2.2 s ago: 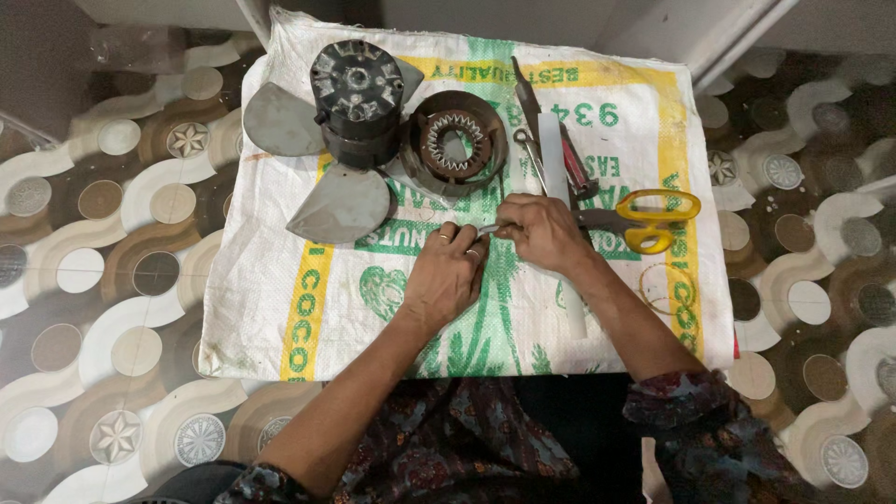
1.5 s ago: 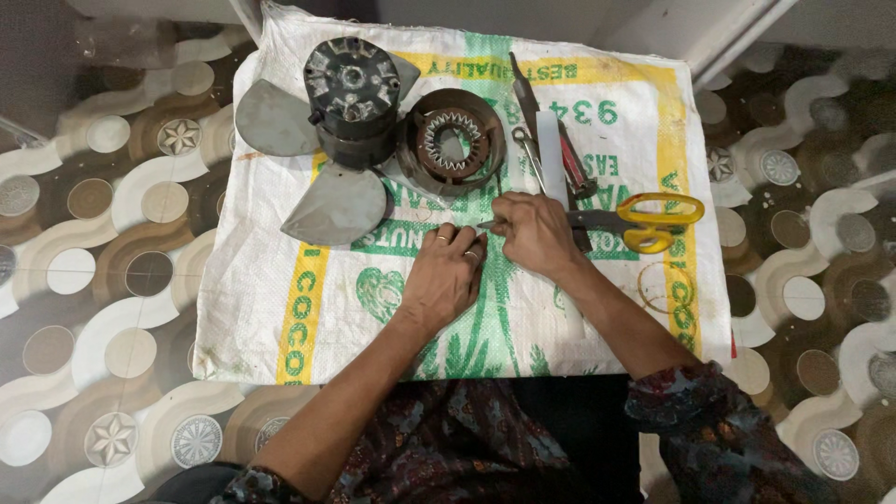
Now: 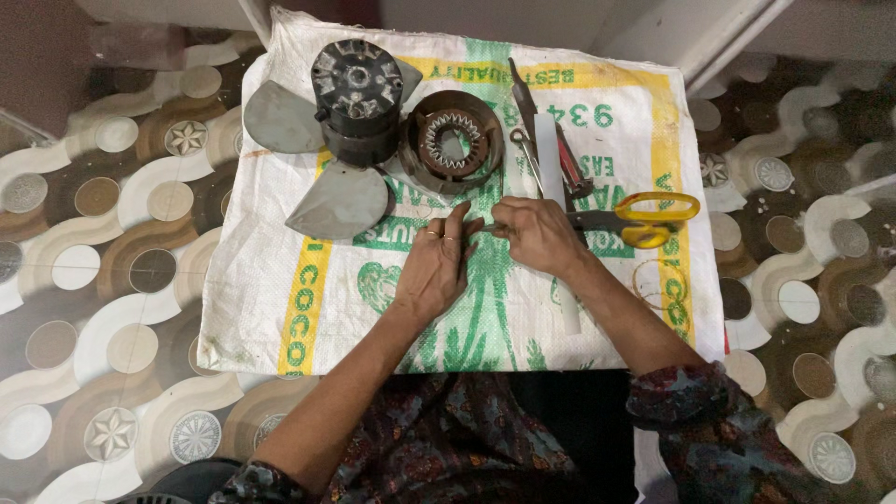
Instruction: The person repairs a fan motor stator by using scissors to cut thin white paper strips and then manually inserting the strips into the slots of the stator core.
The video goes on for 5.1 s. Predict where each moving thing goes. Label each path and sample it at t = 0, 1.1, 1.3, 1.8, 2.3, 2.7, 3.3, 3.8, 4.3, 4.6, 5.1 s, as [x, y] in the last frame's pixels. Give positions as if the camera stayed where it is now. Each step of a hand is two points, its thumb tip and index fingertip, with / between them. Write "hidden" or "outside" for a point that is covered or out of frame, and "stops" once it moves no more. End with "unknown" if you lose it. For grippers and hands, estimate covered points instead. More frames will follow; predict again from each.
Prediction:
left hand: [470, 243]/[464, 199] [466, 196]/[436, 140] [469, 185]/[463, 173] [476, 173]/[473, 176] [470, 192]/[473, 185] [469, 193]/[471, 186] [464, 194]/[466, 190] [459, 197]/[465, 197] [470, 197]/[470, 192] [473, 190]/[471, 196] [471, 197]/[474, 187]
right hand: [517, 226]/[509, 227] [487, 191]/[483, 183] [488, 172]/[484, 158] [482, 199]/[483, 164] [480, 203]/[480, 191] [483, 207]/[484, 186] [484, 209]/[483, 199] [481, 214]/[479, 207] [482, 210]/[478, 201] [483, 207]/[481, 185] [488, 196]/[486, 186]

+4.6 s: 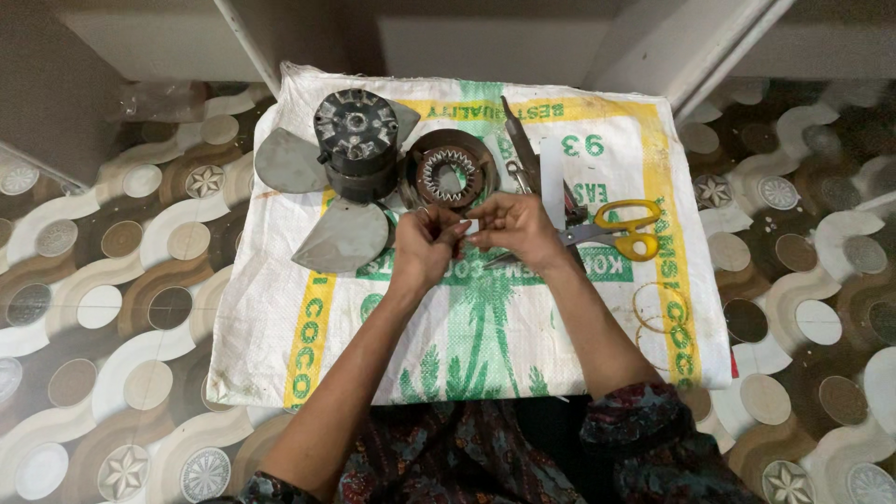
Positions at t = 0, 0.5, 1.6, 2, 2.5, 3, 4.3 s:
small white paper piece: [469, 227] [471, 226] [473, 228] [474, 222] [473, 216] [473, 218] [480, 210]
left hand: [465, 224]/[463, 230] [464, 230]/[466, 221] [461, 231]/[460, 227] [462, 224]/[466, 216] [471, 222]/[472, 208] [464, 210]/[468, 209] [454, 150]/[452, 136]
right hand: [476, 239]/[473, 219] [480, 229]/[479, 219] [481, 230]/[478, 223] [485, 222]/[486, 220] [489, 219]/[493, 218] [476, 230]/[474, 218] [487, 217]/[488, 216]

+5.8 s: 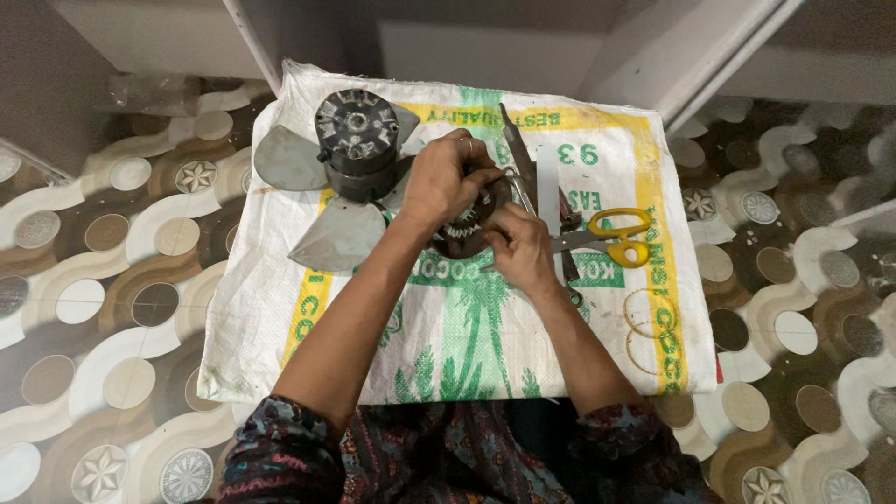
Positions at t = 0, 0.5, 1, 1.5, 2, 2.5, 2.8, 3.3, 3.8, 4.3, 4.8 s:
right hand: [487, 230]/[487, 229] [491, 231]/[489, 228] [495, 232]/[489, 228] [491, 238]/[485, 234] [489, 236]/[488, 231] [492, 236]/[486, 228] [490, 235]/[503, 227] [494, 230]/[505, 226] [495, 234]/[502, 226] [488, 237]/[496, 221] [485, 238]/[488, 229]

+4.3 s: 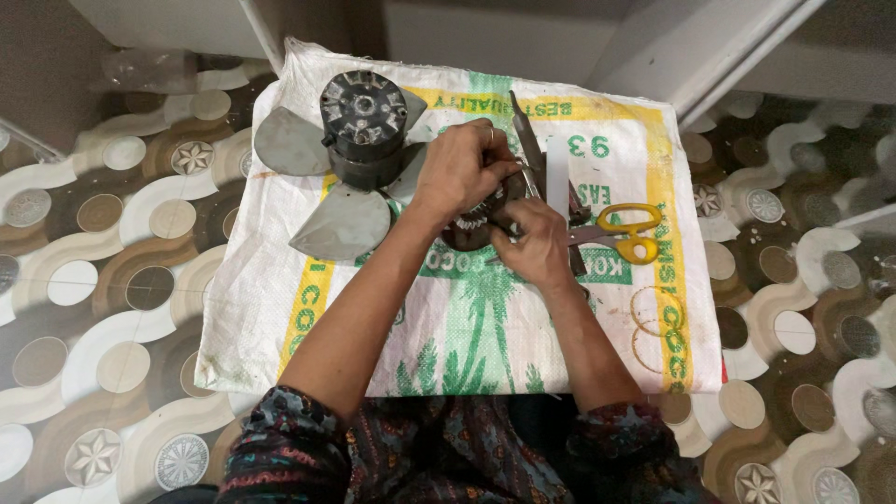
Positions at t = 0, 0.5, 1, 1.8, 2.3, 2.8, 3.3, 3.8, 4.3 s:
round brown motor stator: [472, 207] [472, 204] [470, 205] [471, 207] [470, 203] [461, 186] [477, 185] stops
thin metal rod: hidden hidden hidden hidden hidden [509, 219] [513, 204] [500, 200] [494, 202]
left hand: [513, 168]/[500, 162] [509, 163]/[499, 155] [512, 163]/[500, 155] [515, 166]/[501, 161] [499, 169]/[487, 123] [486, 147]/[475, 132] [529, 136]/[497, 144] [522, 136]/[492, 138] [521, 134]/[491, 136]
right hand: [496, 227]/[504, 212] [493, 229]/[496, 220] [491, 228]/[495, 226] [494, 229]/[491, 221] [505, 212]/[504, 212] [509, 226]/[515, 217] [534, 192]/[542, 193] [525, 205]/[525, 201] [517, 213]/[511, 205]

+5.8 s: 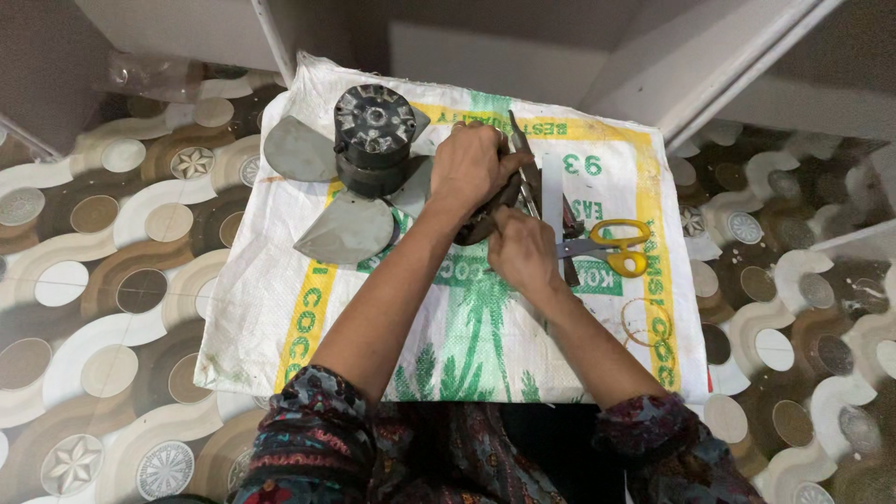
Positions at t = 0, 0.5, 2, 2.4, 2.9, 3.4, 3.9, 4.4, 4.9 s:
round brown motor stator: [480, 200] [482, 201] [471, 189] [479, 202] [463, 191] [460, 183] [461, 186] [450, 179] [450, 179]
thin metal rod: [491, 213] [495, 218] [534, 214] [526, 218] [517, 222] [509, 226] [508, 221] [526, 213] [562, 205]
left hand: [529, 161]/[499, 158] [531, 158]/[497, 161] [466, 164]/[444, 133] [454, 168]/[459, 147] [443, 152]/[438, 154] [435, 149]/[430, 158] [440, 153]/[430, 145] [516, 253]/[517, 229] [498, 248]/[497, 229]
right hand: [503, 233]/[501, 228] [506, 226]/[504, 225] [571, 207]/[564, 199] [528, 202]/[526, 195] [522, 204]/[522, 192] [511, 245]/[521, 225] [517, 229]/[524, 216] [553, 213]/[547, 194] [600, 184]/[597, 168]

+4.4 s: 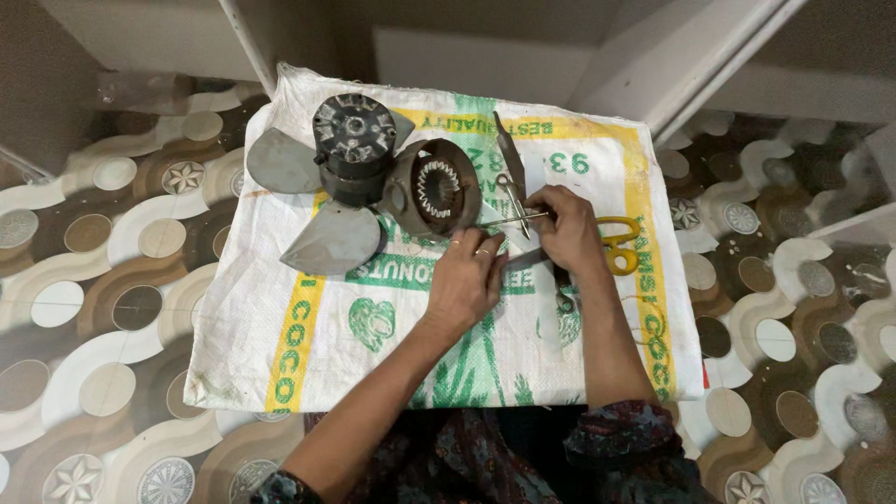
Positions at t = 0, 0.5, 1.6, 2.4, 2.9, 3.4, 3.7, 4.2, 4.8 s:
thin metal rod: [511, 220] [544, 212] [539, 199] stops
left hand: [500, 263]/[500, 237] [483, 257]/[482, 237] [481, 245]/[482, 242] [473, 247]/[478, 247] [478, 250]/[479, 248] [481, 254]/[483, 254] [483, 256]/[481, 254] [486, 255]/[481, 257] [479, 259]/[476, 262]
right hand: [537, 219]/[531, 201] [581, 190]/[577, 174] [489, 262]/[488, 253] [489, 250]/[487, 242] [485, 250]/[482, 243] [485, 254]/[484, 248] stops

